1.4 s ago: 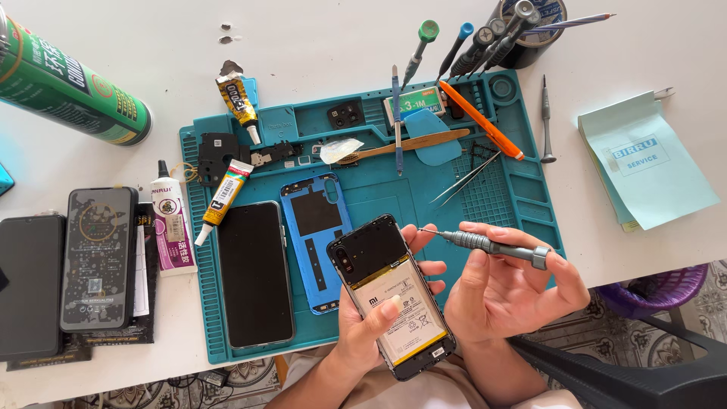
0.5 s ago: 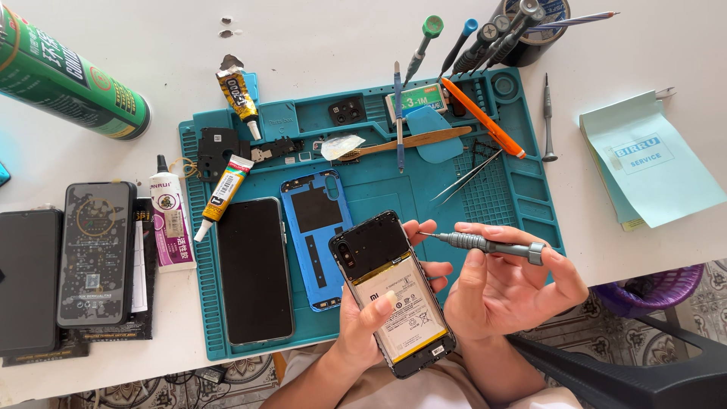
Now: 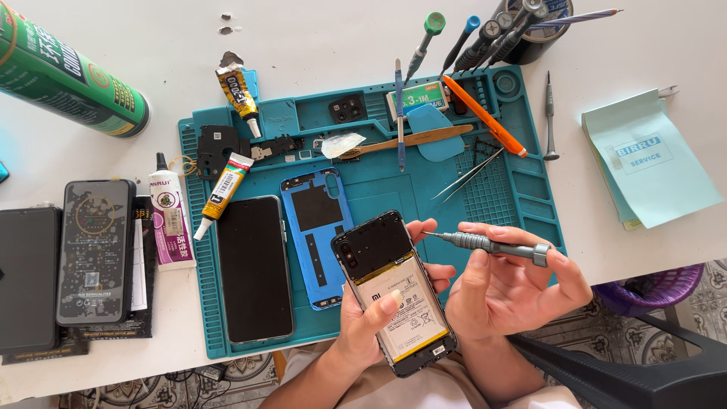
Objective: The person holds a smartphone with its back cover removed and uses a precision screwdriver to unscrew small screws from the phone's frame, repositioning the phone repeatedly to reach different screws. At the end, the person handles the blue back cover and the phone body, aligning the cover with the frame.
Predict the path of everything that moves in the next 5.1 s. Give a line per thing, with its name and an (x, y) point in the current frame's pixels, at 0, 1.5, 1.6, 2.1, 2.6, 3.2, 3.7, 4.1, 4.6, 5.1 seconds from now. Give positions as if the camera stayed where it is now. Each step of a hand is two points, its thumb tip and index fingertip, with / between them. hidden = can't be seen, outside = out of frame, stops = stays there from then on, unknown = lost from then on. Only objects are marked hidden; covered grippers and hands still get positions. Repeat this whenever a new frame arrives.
grey precision screwdriver with ribbed grip: (488, 244) (490, 246) (489, 247) (488, 246) (487, 246) (488, 246) (488, 243) (488, 232) (512, 237) (450, 258)
left hand: (393, 295)/(409, 225) (392, 298)/(406, 224) (392, 300)/(404, 223) (390, 302)/(404, 224) (394, 302)/(404, 224) (391, 302)/(404, 224) (394, 303)/(405, 223) (394, 299)/(406, 222) (393, 297)/(408, 221) (341, 254)/(399, 220)
right hand: (481, 248)/(547, 257) (483, 250)/(556, 259) (484, 249)/(554, 260) (483, 248)/(554, 259) (480, 249)/(552, 259) (481, 250)/(554, 260) (476, 246)/(551, 254) (468, 240)/(546, 237) (493, 240)/(584, 252) (438, 276)/(517, 259)

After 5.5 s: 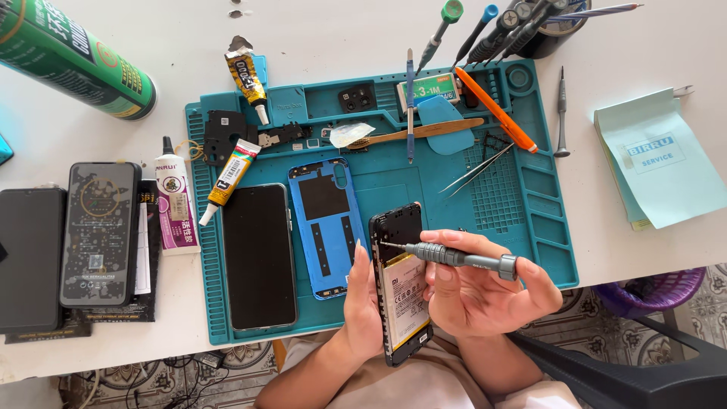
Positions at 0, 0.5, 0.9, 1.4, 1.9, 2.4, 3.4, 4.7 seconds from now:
grey precision screwdriver with ribbed grip: (452, 257) (455, 245) (454, 233) (455, 234) (460, 251) (468, 264) (465, 262) (532, 212)
left hand: (356, 246)/(422, 254) (361, 248)/(430, 251) (363, 249)/(431, 237) (362, 249)/(424, 225) (366, 249)/(428, 241) (373, 261)/(416, 236) (374, 269)/(409, 223) (351, 245)/(407, 224)
right hand: (442, 265)/(517, 260) (448, 250)/(526, 235) (457, 237)/(518, 211) (458, 240)/(522, 215) (455, 258)/(527, 253) (461, 267)/(535, 275) (460, 283)/(536, 274) (535, 216)/(588, 204)

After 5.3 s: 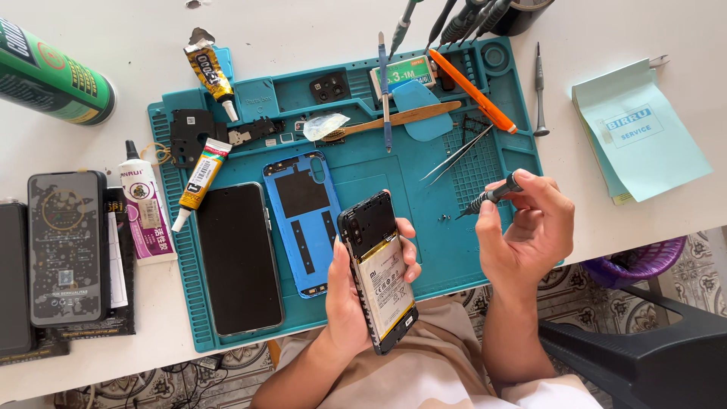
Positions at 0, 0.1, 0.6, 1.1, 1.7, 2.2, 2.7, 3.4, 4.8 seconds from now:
grey precision screwdriver with ribbed grip: (491, 197) (490, 197) (487, 204) (469, 206) (492, 212) (489, 213) (479, 215) (487, 211) (489, 214)
left hand: (336, 243)/(385, 209) (336, 243)/(385, 209) (336, 242)/(387, 206) (336, 241)/(386, 202) (351, 252)/(409, 210) stops
right hand: (486, 200)/(522, 181) (485, 199)/(522, 180) (482, 208)/(525, 189) (464, 215)/(500, 194) (489, 218)/(552, 202) (488, 220)/(548, 202) (475, 221)/(534, 206) (486, 219)/(547, 203) (486, 218)/(550, 209)

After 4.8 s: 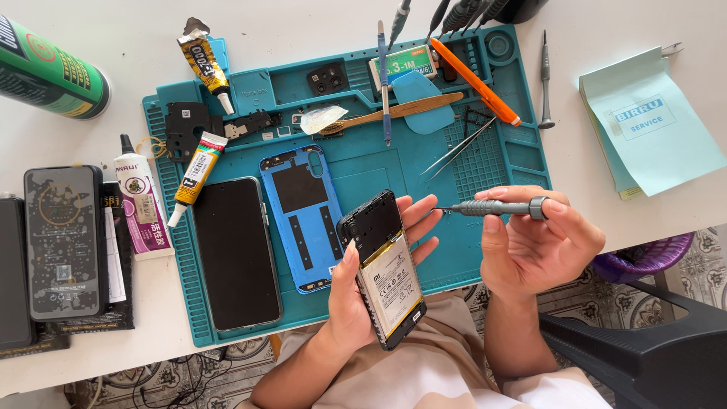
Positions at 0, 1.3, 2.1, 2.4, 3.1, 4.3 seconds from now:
black smartphone with exposed battery: (382, 270) (389, 282) (391, 284) (394, 283) (398, 282) (402, 280)
grey precision screwdriver with ribbed grip: (492, 208) (500, 229) (495, 238) (482, 239) (470, 242) (453, 230)
left hand: (348, 247)/(406, 199) (341, 233)/(411, 198) (343, 236)/(403, 194) (343, 235)/(405, 196) (359, 241)/(413, 198) (357, 235)/(406, 197)
right hand: (488, 213)/(554, 203) (507, 240)/(591, 239) (495, 249)/(574, 256) (489, 252)/(560, 252) (472, 249)/(546, 259) (440, 250)/(516, 236)

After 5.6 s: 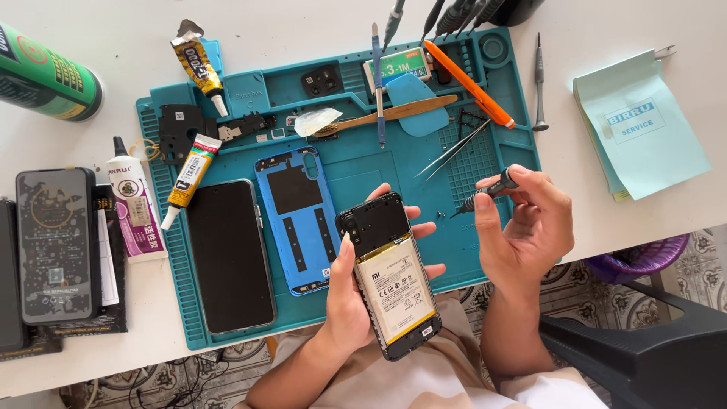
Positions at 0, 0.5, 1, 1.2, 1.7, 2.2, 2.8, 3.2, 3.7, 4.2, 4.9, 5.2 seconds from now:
black smartphone with exposed battery: (389, 276) (390, 277) (391, 279) (390, 278) (394, 280) (395, 281) (397, 289) stops
grey precision screwdriver with ribbed grip: (484, 195) (482, 197) (476, 196) (482, 196) (491, 205) (492, 205) (495, 208) (497, 208) stops
left hand: (345, 239)/(383, 190) (350, 240)/(386, 189) (353, 242)/(393, 192) (356, 244)/(406, 203) (376, 255)/(415, 205) (380, 256)/(418, 209) (375, 246)/(425, 213) (377, 248)/(427, 217) stops
right hand: (481, 194)/(519, 175) (477, 196)/(516, 175) (473, 195)/(508, 173) (480, 195)/(520, 175) (493, 205)/(546, 188) (495, 204)/(548, 188) (504, 206)/(560, 191) (503, 208)/(561, 192) stops

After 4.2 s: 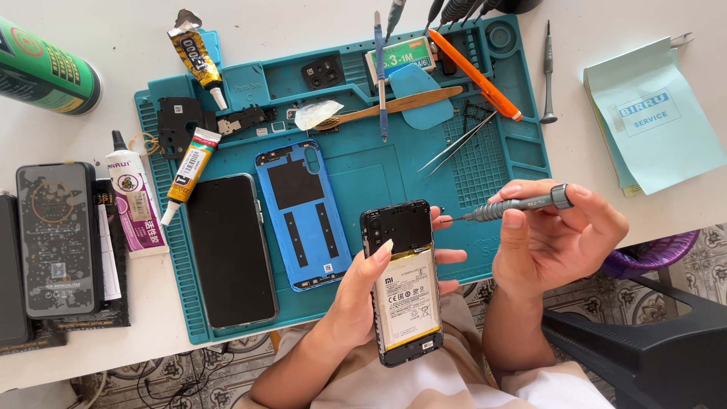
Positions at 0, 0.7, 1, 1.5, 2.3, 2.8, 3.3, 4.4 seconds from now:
grey precision screwdriver with ribbed grip: (507, 209) (504, 205) (505, 206) (504, 205) (493, 204) (497, 207) (483, 243) (499, 216)
left hand: (384, 246)/(431, 210) (383, 246)/(430, 210) (383, 246)/(428, 208) (385, 247)/(433, 212) (380, 248)/(429, 211) (380, 249)/(431, 211) (366, 238)/(424, 205) (372, 241)/(414, 197)
right hand: (512, 210)/(573, 195) (512, 203)/(571, 190) (511, 207)/(572, 191) (512, 205)/(571, 191) (479, 212)/(547, 188) (489, 213)/(560, 194) (469, 254)/(480, 220) (509, 216)/(571, 208)

